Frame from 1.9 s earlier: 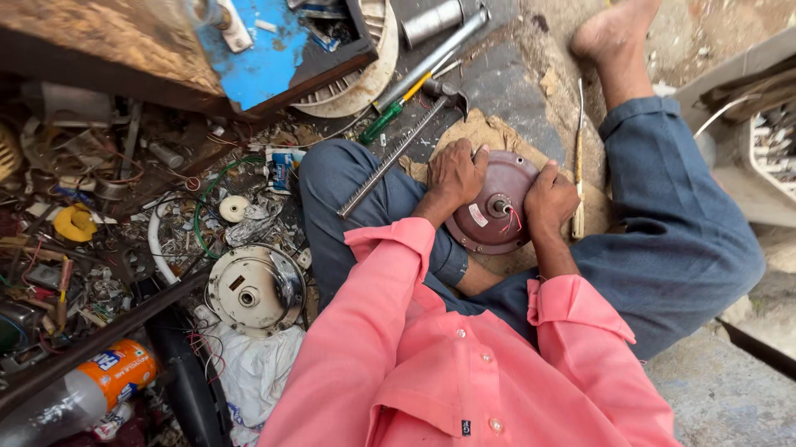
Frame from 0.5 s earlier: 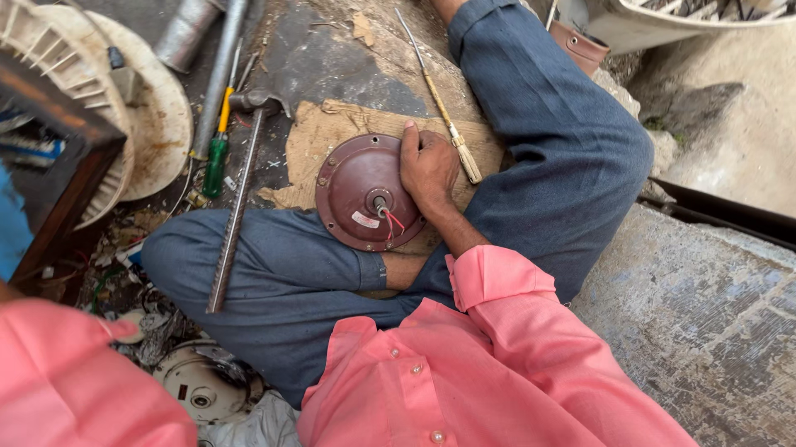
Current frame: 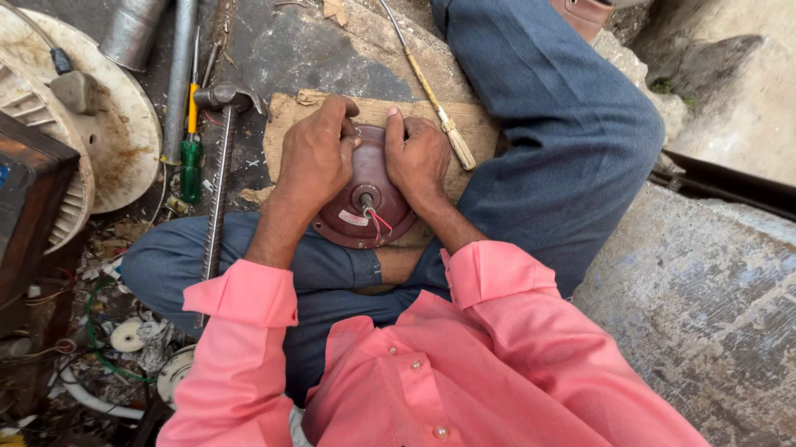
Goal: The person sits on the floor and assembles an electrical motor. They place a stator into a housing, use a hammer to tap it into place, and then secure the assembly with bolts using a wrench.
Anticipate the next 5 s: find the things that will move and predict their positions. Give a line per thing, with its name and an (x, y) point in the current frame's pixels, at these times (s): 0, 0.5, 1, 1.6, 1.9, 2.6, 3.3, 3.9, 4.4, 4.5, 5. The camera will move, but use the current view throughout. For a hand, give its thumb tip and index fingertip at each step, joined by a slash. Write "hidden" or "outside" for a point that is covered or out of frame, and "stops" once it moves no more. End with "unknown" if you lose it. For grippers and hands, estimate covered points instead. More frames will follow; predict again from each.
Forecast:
maroon round motor housing: (364, 189) (362, 188) (362, 187) (363, 185) (366, 182) (369, 177) stops
left hand: (353, 140)/(349, 116) (352, 132)/(356, 128) (329, 121)/(321, 123) (331, 120)/(322, 131) (333, 117)/(322, 130) (340, 109)/(324, 129) (341, 107)/(329, 125) stops
right hand: (393, 111)/(404, 141) (389, 111)/(399, 140) (391, 109)/(400, 139) (393, 103)/(404, 135) (386, 109)/(397, 111) (369, 129)/(362, 116) (362, 126)/(359, 117) (356, 119)/(355, 105) (368, 123)/(363, 114) stops

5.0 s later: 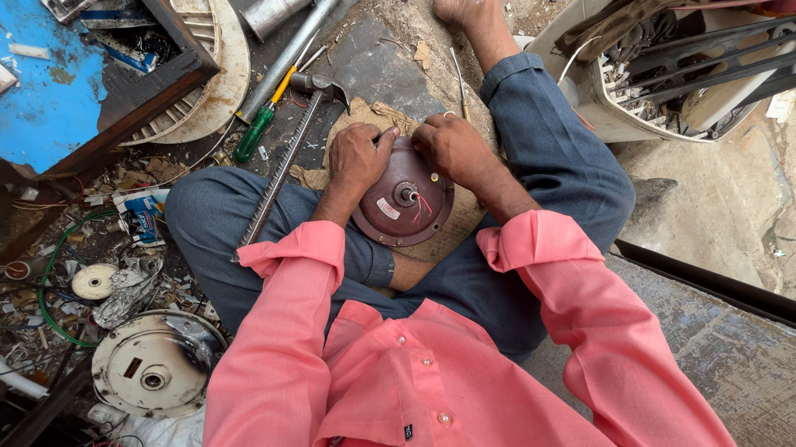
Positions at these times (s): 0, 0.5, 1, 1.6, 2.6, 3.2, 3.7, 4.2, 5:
left hand: (397, 131)/(377, 144) (395, 130)/(374, 143) (392, 129)/(373, 140) (392, 121)/(374, 138) stops
right hand: (417, 148)/(415, 141) (409, 140)/(422, 132) (437, 132)/(436, 156) (434, 136)/(437, 164) (416, 147)/(415, 137) (414, 148)/(416, 140) (412, 147)/(415, 141) (415, 138)/(417, 132) (411, 142)/(420, 137)

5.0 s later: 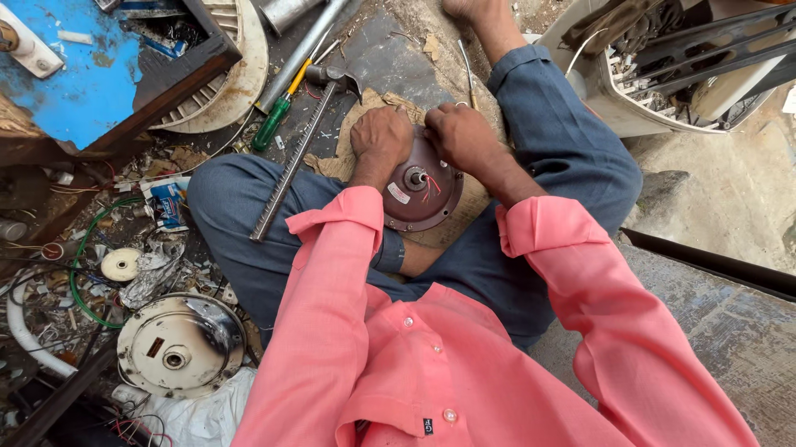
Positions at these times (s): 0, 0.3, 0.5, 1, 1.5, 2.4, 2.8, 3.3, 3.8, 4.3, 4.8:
maroon round motor housing: (414, 179) (412, 182) (409, 181) (404, 176) (403, 165) (404, 163) stops
claw hammer with rebar handle: (297, 151) (297, 151) (297, 151) (297, 151) (297, 151) (375, 189) (377, 188) (386, 188) (387, 239) (385, 233) (381, 204)
left hand: (403, 107)/(392, 125) (401, 107)/(389, 125) (400, 105)/(386, 124) (398, 105)/(383, 120) (397, 92)/(378, 103) (363, 237)/(362, 195) (374, 226)/(377, 185) (369, 232)/(381, 188) (363, 260)/(397, 227) (366, 255)/(398, 221) (368, 245)/(369, 208)
right hand: (421, 131)/(430, 125) (422, 130)/(421, 121) (420, 126)/(421, 120) (451, 140)/(449, 157) (451, 121)/(449, 138) stops

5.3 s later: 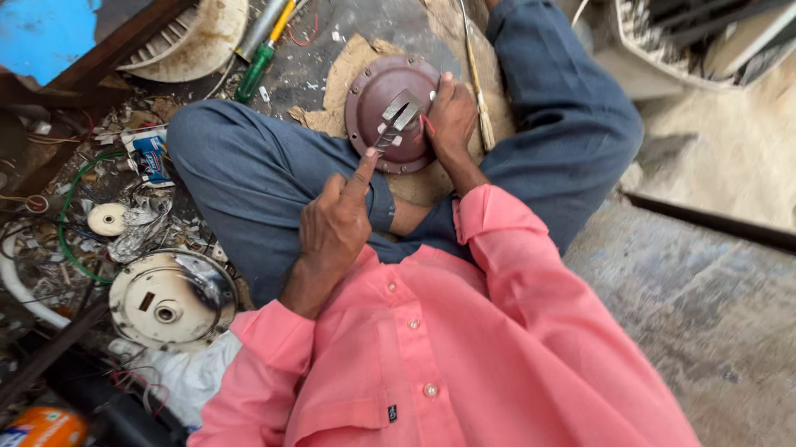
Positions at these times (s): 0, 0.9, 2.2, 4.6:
maroon round motor housing: (397, 114) (403, 114) (406, 117) (417, 112)
claw hammer with rebar handle: (377, 148) (305, 98) stops
left hand: (359, 190)/(372, 150) (402, 105)/(353, 39) (424, 66)/(372, 65) (429, 62)/(382, 63)
right hand: (446, 64)/(443, 89) (446, 58)/(444, 88) (403, 60)/(401, 44) outside

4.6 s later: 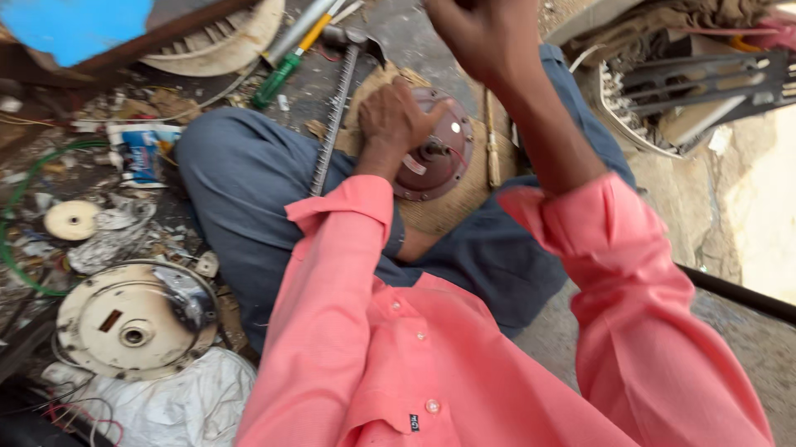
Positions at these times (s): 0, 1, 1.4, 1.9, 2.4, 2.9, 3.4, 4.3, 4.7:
maroon round motor housing: (430, 145) (423, 146) (422, 145) (420, 148) (410, 148) (406, 145) (408, 143) (412, 143) (410, 149)
left hand: (451, 101)/(401, 92) (439, 101)/(388, 93) (439, 100)/(389, 95) (439, 100)/(387, 96) (431, 101)/(378, 95) (427, 101)/(376, 95) (430, 94)/(378, 90) (434, 97)/(384, 90) (427, 102)/(377, 97)
right hand: (435, 17)/(446, 14) (457, 184)/(461, 176) (458, 181)/(460, 174) (454, 184)/(455, 172) (445, 178)/(450, 173) (442, 180)/(445, 173) (440, 170)/(447, 169) (445, 173)/(451, 174) (446, 194)/(446, 180)

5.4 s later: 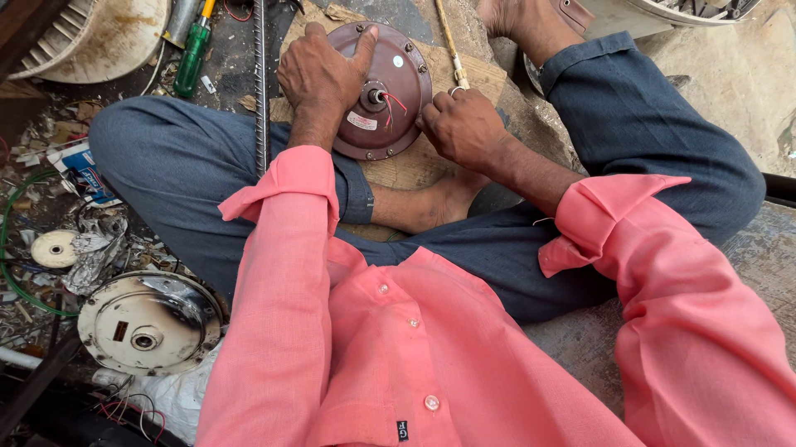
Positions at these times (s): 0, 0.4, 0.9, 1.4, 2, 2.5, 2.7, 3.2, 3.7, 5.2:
left hand: (374, 33)/(322, 45) (372, 32)/(320, 43) (374, 33)/(321, 42) (368, 28)/(321, 43) (335, 36)/(312, 63) (324, 34)/(314, 58) (327, 38)/(319, 60) (333, 44)/(317, 23) (344, 36)/(350, 25) unknown
right hand: (426, 129)/(436, 122) (431, 132)/(432, 123) (433, 131)/(431, 120) (429, 129)/(428, 114) (428, 63)/(423, 64) (371, 8)/(387, 1) outside/(374, 22) outside/(384, 20) outside/(386, 22) outside/(390, 17)

